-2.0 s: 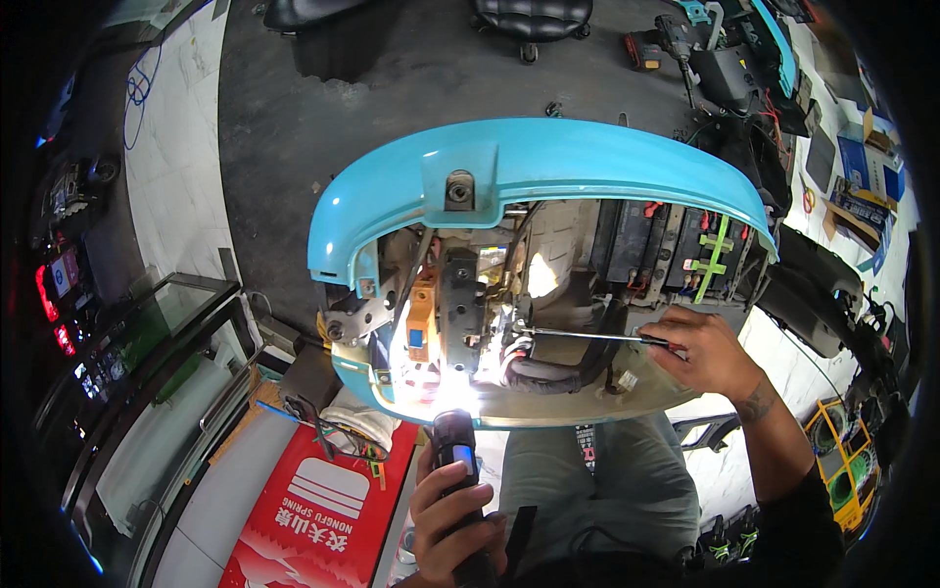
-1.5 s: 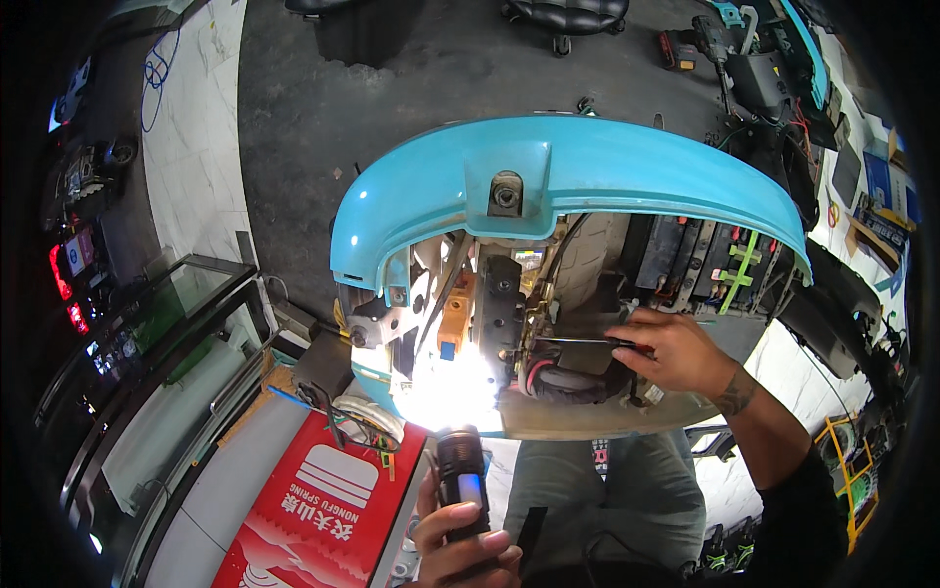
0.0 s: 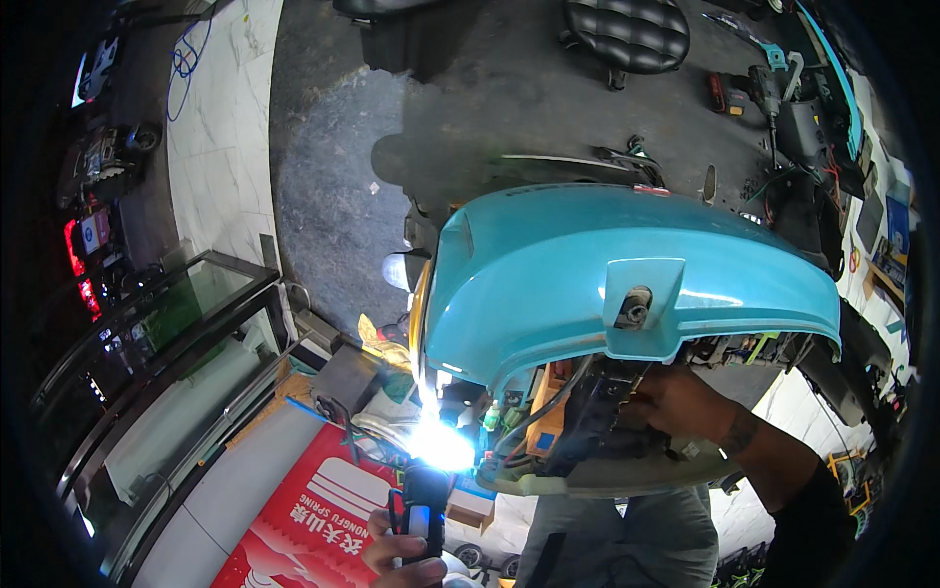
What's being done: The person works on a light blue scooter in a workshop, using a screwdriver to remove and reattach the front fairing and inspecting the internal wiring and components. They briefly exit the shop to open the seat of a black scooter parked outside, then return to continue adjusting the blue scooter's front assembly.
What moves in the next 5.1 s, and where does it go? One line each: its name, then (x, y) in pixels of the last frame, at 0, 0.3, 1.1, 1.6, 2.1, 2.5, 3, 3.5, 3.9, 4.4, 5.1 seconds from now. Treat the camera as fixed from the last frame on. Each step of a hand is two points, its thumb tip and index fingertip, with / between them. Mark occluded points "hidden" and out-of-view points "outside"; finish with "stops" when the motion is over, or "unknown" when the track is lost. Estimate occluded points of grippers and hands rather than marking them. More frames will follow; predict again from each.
black flashlight: (423, 537) (483, 559) (509, 562) (566, 562) (564, 567) (411, 581) (309, 489) (471, 578) (456, 568) (423, 530) (428, 529)
red-handled screwdriver: (640, 394) (637, 398) (644, 417) (653, 418) (673, 413) (700, 417) (667, 432) (691, 424) (628, 419) (623, 427) (626, 433)
left hand: (474, 583)/outside outside outside outside outside outside (352, 532)/(283, 487) outside outside (472, 577)/(414, 572) (457, 587)/(416, 580)
right hand: (629, 414)/(621, 391) (631, 418)/(623, 389) (655, 438)/(654, 410) (671, 440)/(669, 413) (698, 439)/(697, 413) (730, 451)/(733, 426) (670, 455)/(673, 425) (708, 446)/(707, 425) (632, 439)/(630, 407) (614, 436)/(628, 422) (610, 440)/(611, 426)

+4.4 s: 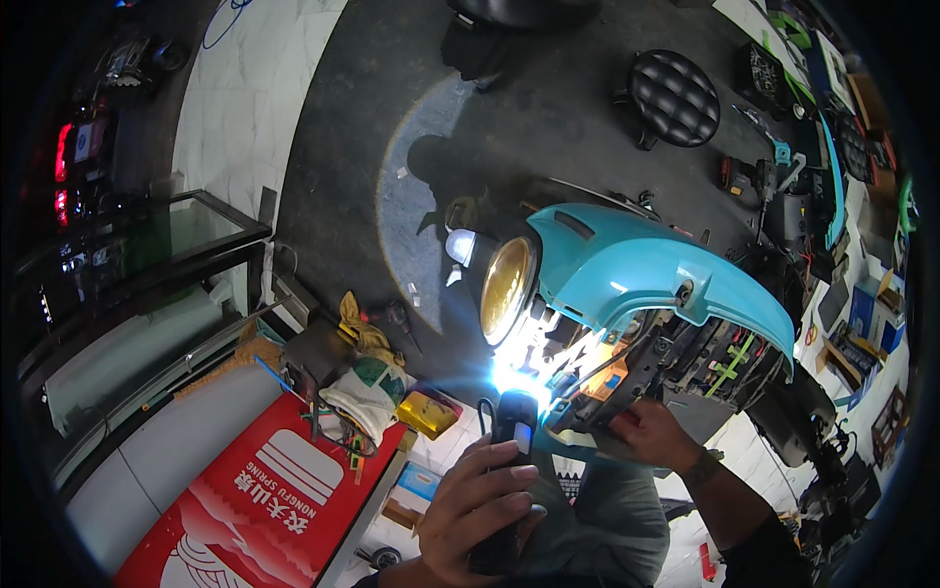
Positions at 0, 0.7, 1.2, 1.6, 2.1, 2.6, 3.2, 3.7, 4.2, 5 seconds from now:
black flashlight: (508, 463) (502, 467) (518, 470) (520, 476) (528, 477) (545, 481) (564, 482) (598, 490) (614, 489) (625, 496)
red-handled screwdriver: (617, 417) (622, 421) (621, 421) (624, 422) (623, 420) (624, 417) (630, 417) (637, 419) (639, 419) (654, 427)
left hand: (537, 515)/(517, 498) (521, 529)/(500, 516) (538, 531)/(540, 512) (540, 531)/(540, 516) (539, 541)/(545, 521) (556, 547)/(566, 522) (577, 544)/(590, 524) (594, 567)/(616, 541) (610, 562)/(633, 538) (623, 567)/(643, 543)
right hand: (610, 424)/(620, 415) (609, 425)/(608, 415) (607, 422)/(612, 415) (607, 424)/(614, 423) (613, 426)/(613, 413) (622, 429)/(623, 410) (640, 435)/(632, 410) (650, 437)/(641, 414) (654, 438)/(645, 414) (673, 451)/(666, 429)

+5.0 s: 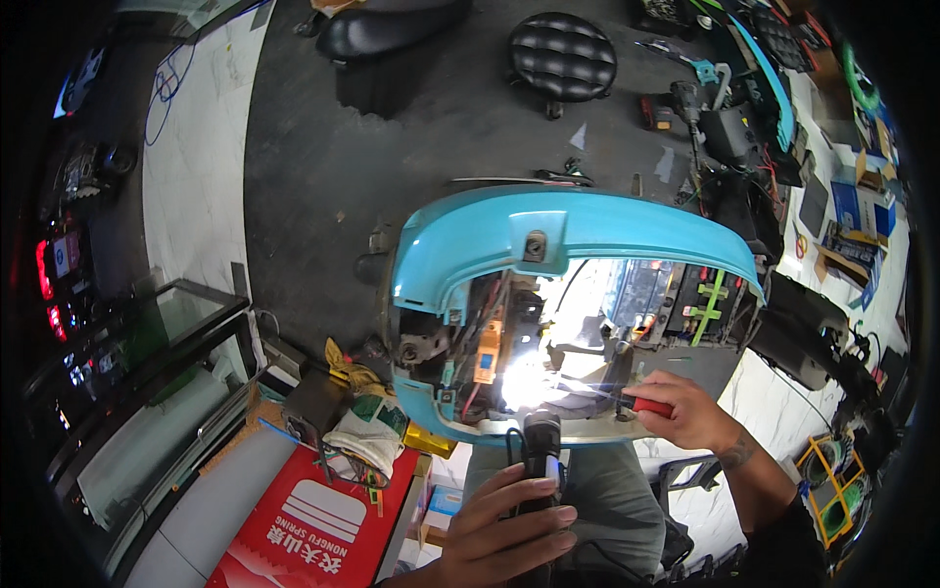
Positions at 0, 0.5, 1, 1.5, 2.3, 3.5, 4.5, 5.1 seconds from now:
black flashlight: (540, 482) (550, 478) (561, 477) (522, 530) outside outside (433, 527) (453, 501)
red-handled screwdriver: (614, 397) (613, 402) (622, 404) (675, 420) hidden outside (621, 356) (596, 372)
left hand: (559, 562)/(568, 535) (574, 538)/(577, 523) (586, 533)/(587, 522) (560, 530)/(552, 518) unknown
right hand: (642, 418)/(629, 396) (640, 422)/(625, 399) (645, 425)/(633, 401) (708, 459)/(699, 428) unknown

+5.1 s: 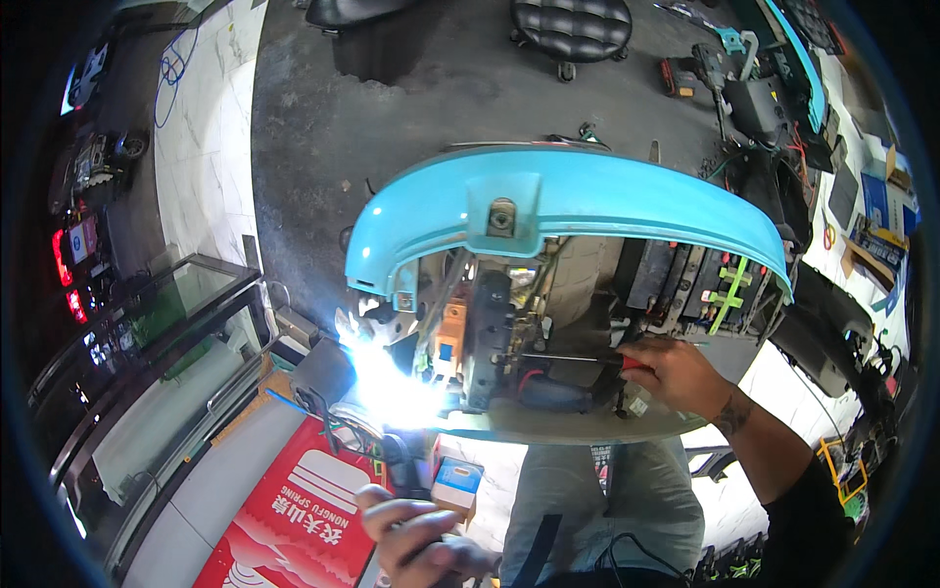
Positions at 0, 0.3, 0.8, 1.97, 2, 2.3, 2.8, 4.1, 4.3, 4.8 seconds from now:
black flashlight: (411, 500) (452, 494) (431, 483) (458, 468) (459, 468) (466, 467) (450, 472) (475, 500) (487, 503) (521, 504)
red-handled screwdriver: (599, 360) (591, 359) (583, 358) (574, 360) (574, 360) (572, 362) (578, 360) (590, 368) stops
left hand: (479, 537)/(445, 535) (533, 548)/(501, 545) (505, 536)/(474, 540) (537, 541)/(504, 540) (537, 543)/(505, 542) (546, 542)/(513, 540) (515, 538)/(485, 537) outside/(474, 574) outside/(487, 576) (546, 587)/(517, 574)
right hand: (628, 378)/(622, 352) (612, 379)/(608, 351) (598, 380)/(594, 349) (578, 376)/(573, 347) (580, 376)/(576, 347) (573, 377)/(572, 355) (564, 377)/(560, 351) (609, 389)/(605, 360) (621, 390)/(616, 360) (626, 390)/(621, 361)

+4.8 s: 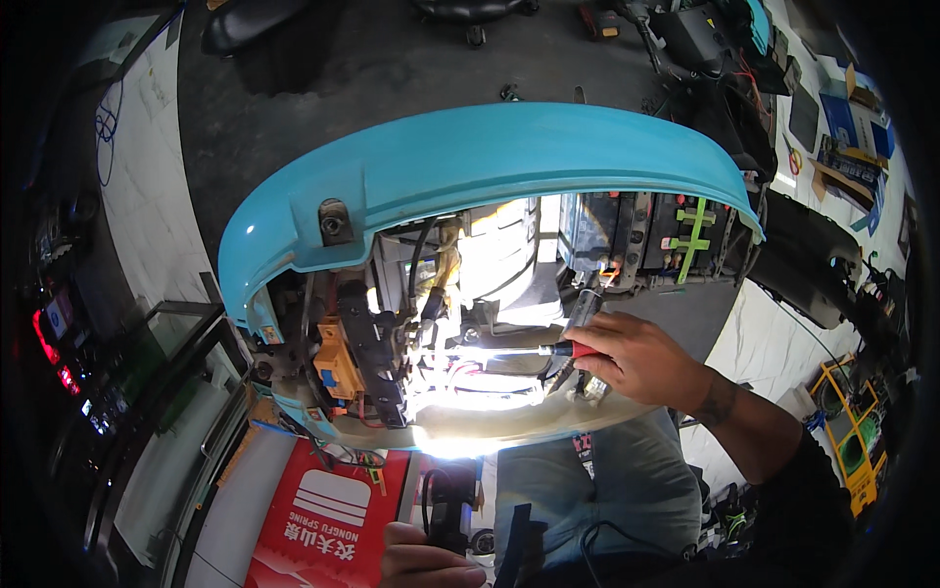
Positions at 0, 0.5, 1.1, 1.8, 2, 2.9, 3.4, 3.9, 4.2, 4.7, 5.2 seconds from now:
black flashlight: (449, 526) (464, 505) (497, 515) (492, 505) (488, 505) (483, 505) (488, 504) (495, 505) (490, 503) (537, 479) (538, 453)
red-handled screwdriver: (543, 350) (532, 358) (528, 364) (513, 370) (507, 376) (519, 375) (541, 372) (582, 368) (656, 409) (693, 462) (691, 427)
left hand: outside (554, 581)/(525, 585) (581, 561)/(556, 567) (564, 552)/(541, 559) (566, 557)/(538, 561) (571, 554)/(539, 557) (574, 552)/(542, 551) (554, 552)/(527, 540) (480, 479)/(490, 446) (511, 446)/(517, 422) (520, 420)/(521, 397)
right hand: (580, 368)/(571, 337) (573, 380)/(564, 345) (561, 392)/(553, 351) (543, 399)/(538, 359) (538, 404)/(531, 363) (562, 402)/(554, 363) (592, 402)/(582, 361) (630, 399)/(625, 360) (706, 450)/(711, 406) (728, 491)/(737, 453) (737, 462)/(741, 423)

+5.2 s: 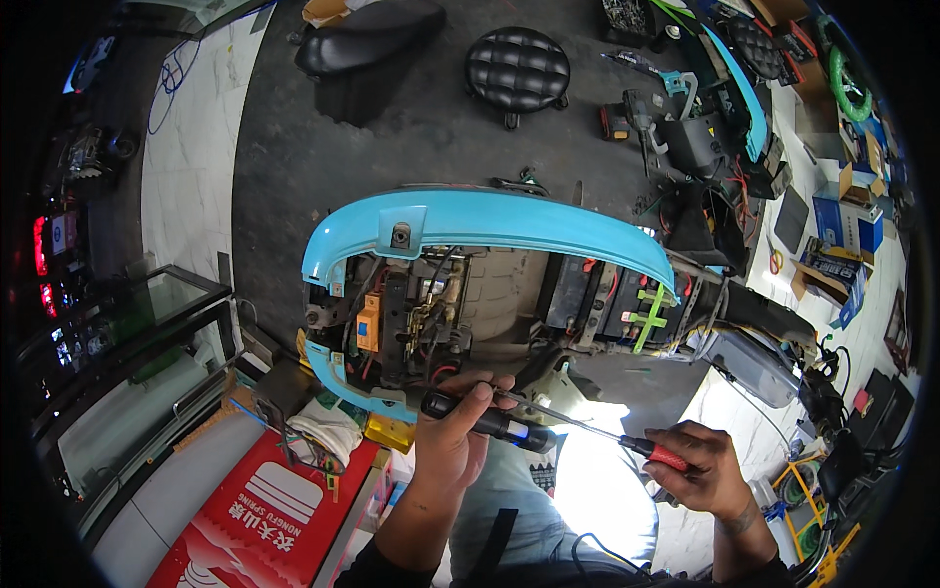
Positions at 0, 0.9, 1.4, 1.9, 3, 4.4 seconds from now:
black flashlight: (488, 420) (482, 436) (370, 474) (333, 431) (329, 393) (334, 411)
red-handled screwdriver: (609, 435) (600, 427) (543, 393) (510, 388) (451, 393) (447, 377)
left hand: (479, 392)/(483, 377) (477, 410)/(477, 400) (368, 497)/(342, 453) (367, 488)/(336, 482) (324, 478)/(306, 450) (386, 505)/(364, 466)
right hand: (649, 470)/(652, 436) (639, 453)/(632, 424) (580, 421)/(570, 391) (532, 411)/(527, 382) (467, 409)/(467, 388) (457, 405)/(448, 376)

